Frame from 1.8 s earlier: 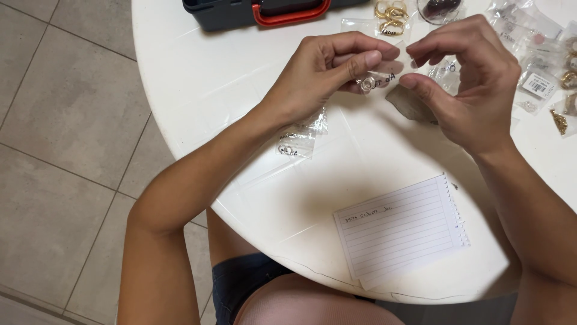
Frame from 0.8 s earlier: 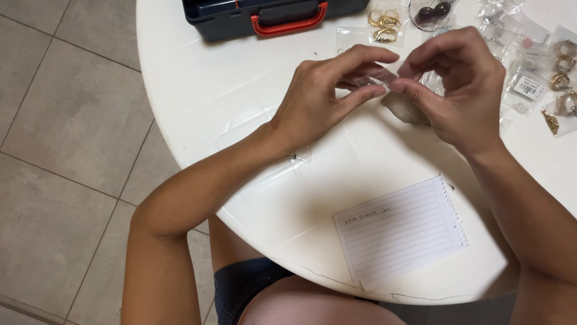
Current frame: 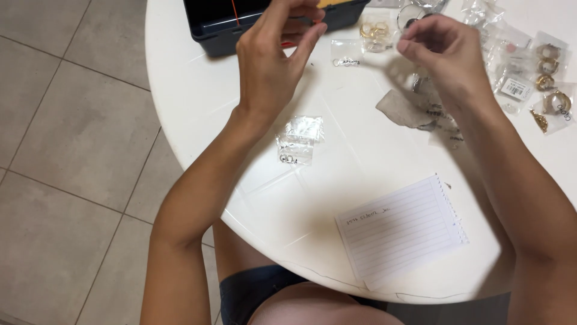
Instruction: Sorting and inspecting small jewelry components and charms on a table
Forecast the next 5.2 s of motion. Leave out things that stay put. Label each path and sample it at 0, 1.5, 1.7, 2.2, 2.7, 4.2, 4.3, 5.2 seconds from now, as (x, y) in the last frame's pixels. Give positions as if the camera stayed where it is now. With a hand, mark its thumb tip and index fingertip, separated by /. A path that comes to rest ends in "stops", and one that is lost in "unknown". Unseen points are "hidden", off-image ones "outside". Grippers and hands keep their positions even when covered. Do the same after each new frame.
clear labeled bag of silver hoops: (415, 77) (363, 115) (374, 88) (365, 70) (369, 85) (360, 95) (360, 89) (368, 86)
small clear bag of silver earrings: (307, 128) (310, 131) (303, 82) hidden hidden hidden hidden hidden
left hand: (322, 25)/(314, 9) (306, 145)/(317, 126) (318, 111)/(329, 74) (357, 67)/(351, 75) (337, 92)/(334, 90) (341, 88)/(337, 87) (341, 88)/(335, 86) (343, 75)/(337, 77)
right hand: (399, 47)/(403, 38) (377, 108)/(380, 94) (383, 85)/(389, 71) (348, 103)/(382, 61) (379, 61)/(383, 54) (376, 79)/(375, 81) (380, 78)/(377, 79) (389, 70)/(390, 77)

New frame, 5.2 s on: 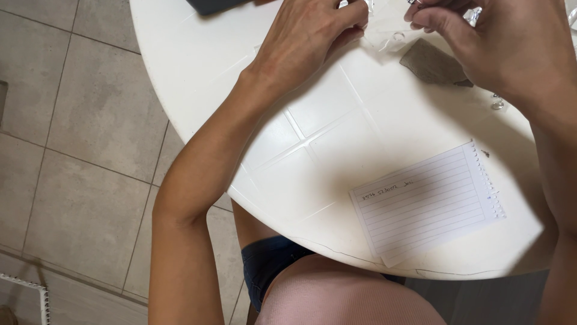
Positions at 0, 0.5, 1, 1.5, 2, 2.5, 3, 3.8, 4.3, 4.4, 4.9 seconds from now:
gray polishing cloth: (433, 65) (433, 65) (433, 65) (428, 54) (379, 33) (397, 23) (414, 61) (394, 68) stops
small silver hoop earring: (398, 36) (373, 45) (374, 22) outside (381, 1) (386, 7) (390, 3) (410, 15) (408, 26) (407, 26) (361, 47)
left hand: (357, 24)/(349, 27) (368, 18)/(365, 12) (369, 38)/(362, 39) (372, 7)/outside (382, 25)/(390, 19) (384, 19)/(395, 11) (385, 11)/(384, 9) (393, 25)/(397, 12) (394, 36)/(406, 31) (394, 35)/(401, 35) (360, 43)/(353, 41)

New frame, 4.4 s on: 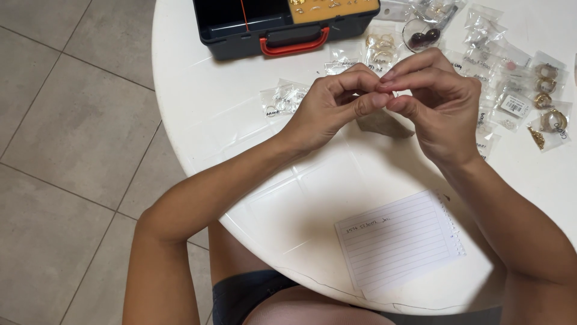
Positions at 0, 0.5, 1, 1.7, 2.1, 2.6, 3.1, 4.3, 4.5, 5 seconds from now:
gray polishing cloth: (384, 125) (384, 125) (384, 125) (384, 125) (384, 125) (384, 125) (384, 125) (377, 89) (387, 83) (389, 100)
small silver hoop earring: (392, 93) (350, 102) stops
small silver hoop earring: (351, 117) (351, 117) (356, 112) (391, 92) (392, 96) (393, 99) (391, 90) hidden hidden (352, 98)
left hand: (382, 98)/(386, 99) (349, 99)/(344, 97) (357, 92)/(355, 89) (386, 94)/(383, 85) (385, 97)/(384, 95) (383, 98)/(384, 100) (391, 99)/(381, 84) (376, 95)/(384, 84) (377, 92)/(383, 85) (362, 96)/(359, 87)
right hand: (385, 100)/(390, 85) (364, 117)/(366, 103) (360, 109)/(362, 102) (387, 87)/(397, 82) (395, 97)/(403, 97) (392, 113)/(395, 90) (384, 89)/(395, 86) (384, 88)/(390, 79) (394, 84)/(396, 75) (390, 98)/(393, 91)

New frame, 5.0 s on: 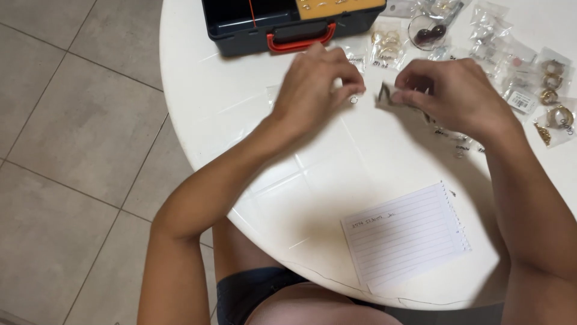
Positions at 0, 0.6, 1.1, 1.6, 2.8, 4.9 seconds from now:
gray polishing cloth: (397, 97) (410, 104) stops
small clear labeled jewelry bag: (281, 98) (281, 98) hidden hidden (280, 81) hidden
left hand: (368, 93)/(365, 85) (296, 96)/(288, 64) (266, 64)/(280, 57) (341, 74)/(342, 69) (266, 64)/(275, 58) (313, 102)/(308, 83)
right hand: (395, 96)/(398, 89) (399, 82)/(405, 66) (396, 83)/(400, 71) (401, 101)/(403, 95) (421, 67)/(424, 63) unknown

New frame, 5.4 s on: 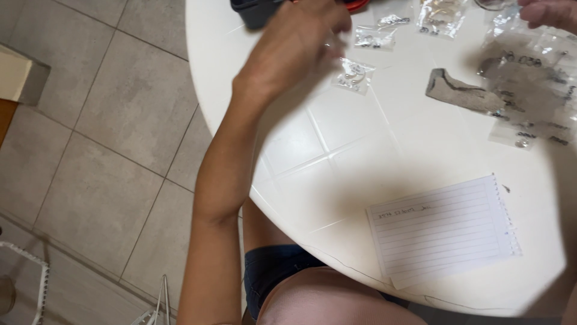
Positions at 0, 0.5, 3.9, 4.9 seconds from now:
left hand: (339, 57)/(348, 35) (278, 65)/(292, 57) (390, 37)/(390, 17) (413, 38)/(404, 15)

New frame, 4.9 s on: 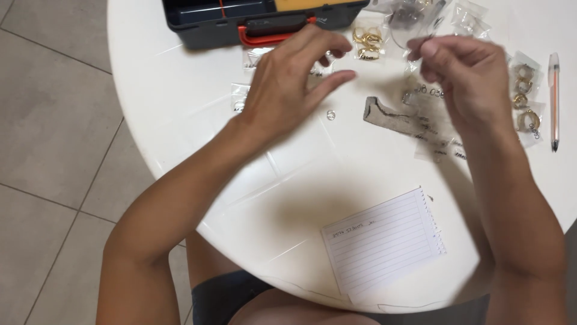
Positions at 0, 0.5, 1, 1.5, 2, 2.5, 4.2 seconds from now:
small clear zip bag: (415, 65) (373, 86) (370, 79) (363, 74) (342, 66) (350, 60) (368, 62)
left hand: (354, 75)/(345, 54) (365, 80)/(343, 48) (355, 71)/(363, 72) (356, 61)/(351, 57) (343, 54)/(324, 51) (330, 55)/(350, 40) (366, 60)/(363, 56)
right hand: (416, 51)/(414, 45) (380, 81)/(378, 74) (375, 80)/(382, 74) (368, 74)/(383, 69) (329, 120)/(333, 100) (350, 106)/(352, 100) (388, 75)/(395, 47)

